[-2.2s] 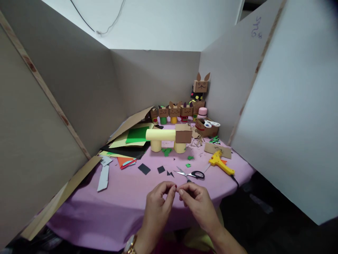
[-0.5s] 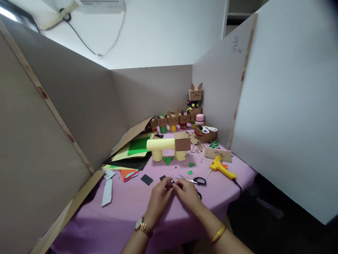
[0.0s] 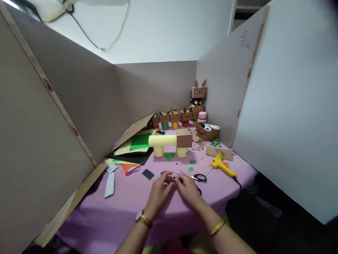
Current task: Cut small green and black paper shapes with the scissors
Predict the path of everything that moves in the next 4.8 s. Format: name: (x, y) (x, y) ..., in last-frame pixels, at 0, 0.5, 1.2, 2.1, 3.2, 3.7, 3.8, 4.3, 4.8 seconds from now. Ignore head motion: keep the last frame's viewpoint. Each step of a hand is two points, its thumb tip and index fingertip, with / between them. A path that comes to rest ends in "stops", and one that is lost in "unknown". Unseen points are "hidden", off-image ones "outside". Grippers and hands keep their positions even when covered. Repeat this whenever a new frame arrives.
left hand: (173, 183)/(174, 174) (172, 181)/(175, 180) (172, 182)/(174, 179) (174, 183)/(174, 184) (171, 185)/(175, 182) (172, 185)/(174, 180) (173, 184)/(175, 180) (172, 184)/(175, 180) (171, 182)/(172, 179)
right hand: (176, 179)/(174, 185) (176, 177)/(175, 184) (175, 178)/(175, 185) (176, 178)/(177, 185) (173, 182)/(169, 181) (174, 182)/(168, 181) (174, 182)/(168, 180) (174, 182)/(168, 182) (174, 181)/(169, 183)

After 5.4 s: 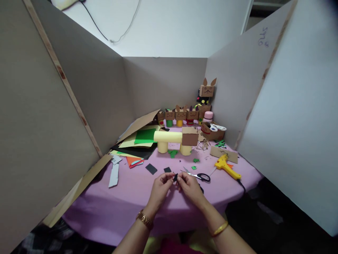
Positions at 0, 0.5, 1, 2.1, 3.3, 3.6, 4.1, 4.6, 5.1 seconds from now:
right hand: (177, 177)/(177, 183) (176, 178)/(174, 182) (176, 180)/(173, 180) (178, 179)/(174, 181) (178, 180)/(176, 184) (177, 179)/(173, 180) (180, 177)/(175, 178) (179, 177)/(174, 177) (179, 177)/(175, 175)

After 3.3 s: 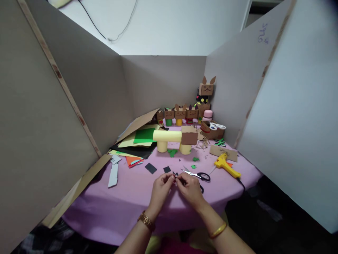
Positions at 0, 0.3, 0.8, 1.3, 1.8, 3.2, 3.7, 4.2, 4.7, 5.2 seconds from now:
left hand: (175, 176)/(176, 177) (175, 176)/(176, 174) (174, 176)/(176, 175) (177, 181)/(177, 176) (175, 178)/(174, 177) (177, 176)/(178, 184) (177, 178)/(176, 188) (177, 179)/(176, 189) (178, 176)/(178, 178) (177, 177)/(177, 180)
right hand: (177, 179)/(175, 183) (176, 178)/(172, 179) (179, 177)/(174, 178) (178, 177)/(174, 176) (178, 176)/(175, 175) (178, 177)/(177, 184) (177, 179)/(178, 187) (178, 180)/(178, 187) (179, 176)/(179, 182) (179, 176)/(179, 182)

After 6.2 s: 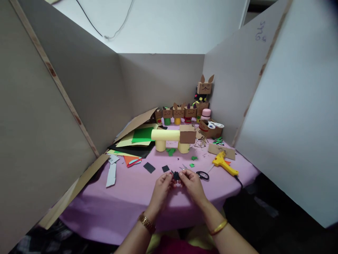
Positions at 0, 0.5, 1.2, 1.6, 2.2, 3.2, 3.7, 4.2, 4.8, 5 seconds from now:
small black paper flower cutout: (176, 176) (178, 174) (179, 172) (181, 172) (181, 172) (170, 167) (164, 161) (159, 156) stops
small black paper square: (165, 169) (165, 169) (165, 169) (165, 169) (165, 169) (165, 169) (165, 169) (165, 169) (168, 169) (173, 175)
left hand: (174, 174)/(175, 178) (175, 175)/(175, 179) (174, 174)/(174, 174) (174, 174)/(174, 176) (175, 175)/(173, 172) (166, 168)/(166, 172) unknown

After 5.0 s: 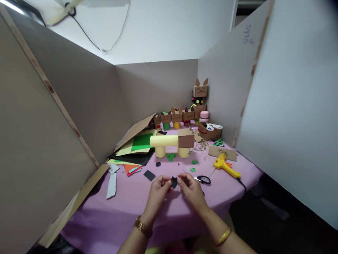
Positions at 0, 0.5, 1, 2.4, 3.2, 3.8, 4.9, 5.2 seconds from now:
small black paper square: (174, 182) (175, 190) (175, 192) (179, 196) (181, 195) (181, 196) (178, 189) (177, 188)
left hand: (172, 181)/(171, 182) (173, 196)/(178, 194) (170, 194)/(173, 194) (179, 198)/(174, 189) (180, 198)/(177, 196) (179, 198)/(178, 198) (177, 188)/(177, 196) (175, 188)/(178, 193)
right hand: (178, 180)/(178, 180) (175, 184)/(179, 191) (179, 183)/(177, 193) (183, 192)/(183, 200) (182, 197)/(182, 202) (181, 198)/(182, 202) (181, 187)/(181, 194) (180, 188)/(179, 193)

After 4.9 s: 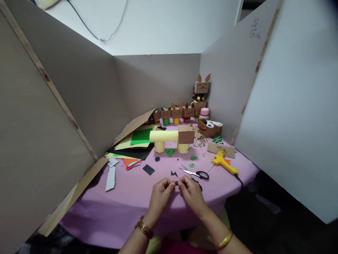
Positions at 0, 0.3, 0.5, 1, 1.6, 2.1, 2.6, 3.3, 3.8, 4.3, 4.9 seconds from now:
small black paper square: (176, 183) (176, 182) (177, 183) (175, 182) (175, 180) (171, 178) (171, 177) (172, 176) (181, 183) (184, 189) (185, 200)
black-handled scissors: (193, 174) (193, 174) (193, 174) (193, 174) (193, 174) (193, 174) (186, 170) stops
yellow hot glue gun: (223, 163) (223, 163) (223, 163) (223, 163) (223, 163) (223, 163) (223, 163) (226, 154) (229, 157) stops
left hand: (175, 182)/(175, 190) (173, 181)/(176, 187) (175, 183)/(177, 188) (172, 181)/(173, 187) (173, 181)/(172, 188) (170, 180)/(170, 186) (171, 179)/(169, 185) (172, 178)/(169, 183) (179, 183)/(178, 189) (177, 191)/(180, 197) (180, 212)/(188, 208)
right hand: (179, 181)/(179, 188) (178, 182)/(177, 186) (177, 185)/(177, 191) (178, 183)/(178, 188) (180, 181)/(180, 187) (194, 184)/(194, 178) (196, 173)/(195, 169) (230, 158)/(231, 155) (184, 183)/(185, 183) (183, 183)/(186, 189) (184, 195)/(187, 204)

